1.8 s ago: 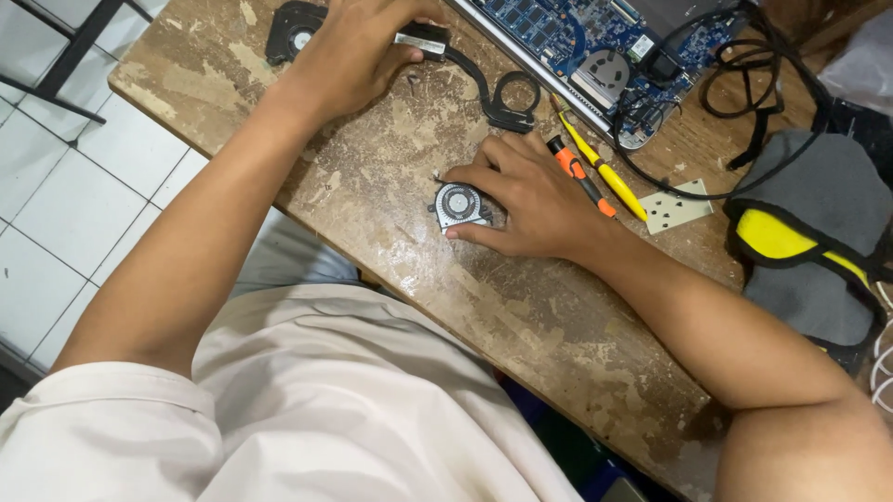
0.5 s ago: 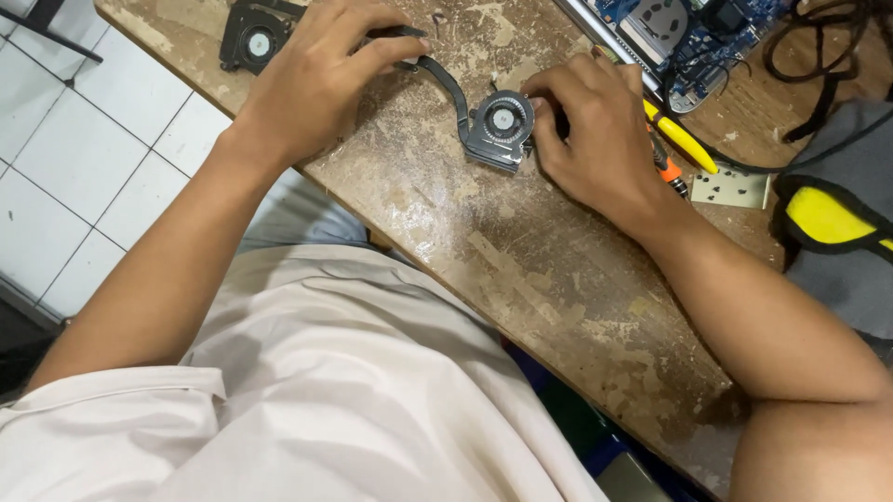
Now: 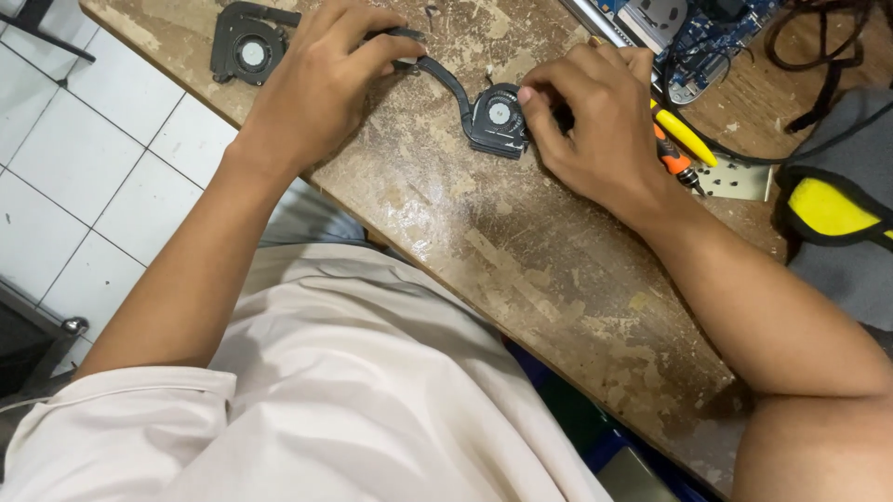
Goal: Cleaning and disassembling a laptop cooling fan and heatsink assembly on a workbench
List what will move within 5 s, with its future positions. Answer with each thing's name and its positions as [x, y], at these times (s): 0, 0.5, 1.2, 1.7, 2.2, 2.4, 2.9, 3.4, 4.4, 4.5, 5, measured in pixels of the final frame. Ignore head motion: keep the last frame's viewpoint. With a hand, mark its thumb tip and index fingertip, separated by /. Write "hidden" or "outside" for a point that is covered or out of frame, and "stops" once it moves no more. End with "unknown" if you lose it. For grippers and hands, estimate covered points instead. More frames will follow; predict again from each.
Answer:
black heatsink assembly with heat pipe and fan: [374, 39] [374, 43] [369, 45] [372, 22] [378, 10] [379, 2] outside stops
small round laptop cooling fan: [500, 113] [500, 112] [500, 111] [503, 98] [509, 81] [501, 90] stops
orange and black screwdriver: [670, 153] [670, 153] [670, 153] [670, 153] [670, 153] [676, 129] [686, 89] outside outside outside outside
left hand: [398, 66]/[411, 43] [388, 65]/[407, 49] [496, 165]/[488, 88] [486, 147]/[497, 66] [474, 129]/[497, 55] [461, 129]/[491, 59] [447, 124]/[474, 81] [541, 115]/[583, 46] [558, 41]/[602, 14] [556, 54]/[601, 25] [555, 80]/[591, 47]
right hand: [528, 87]/[529, 88] [513, 95]/[521, 90] [526, 104]/[519, 78] [526, 101]/[520, 65] [547, 39]/[544, 16] [611, 56]/[602, 62] [675, 190]/[678, 167] [633, 132]/[642, 107] [733, 84]/[732, 59] [675, 89]/[688, 57] [773, 94]/[767, 82]

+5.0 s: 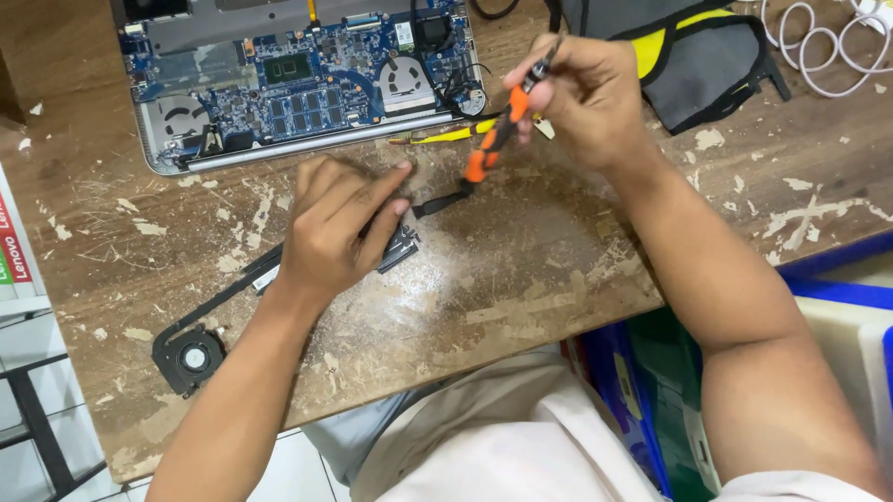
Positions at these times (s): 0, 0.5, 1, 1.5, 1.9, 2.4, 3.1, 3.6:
orange and black screwdriver: [505, 123] [518, 106] [513, 129] [473, 142] [459, 134] [482, 141] [532, 96] [564, 59]
yellow toothbrush: [453, 134] [453, 134] [453, 134] [453, 134] [453, 134] [428, 129] stops
left hand: [406, 203]/[402, 171] [417, 210]/[416, 203] [414, 199]/[407, 166] [405, 195]/[390, 152] [407, 196]/[381, 138] [408, 193]/[384, 131] [412, 193]/[385, 139] [408, 196]/[382, 146]
right hand: [523, 98]/[512, 88] [481, 108]/[483, 102] [487, 144]/[487, 119] [463, 137]/[436, 121] [453, 119]/[431, 108] [473, 146]/[452, 110] [533, 86]/[521, 80] [558, 72]/[536, 53]

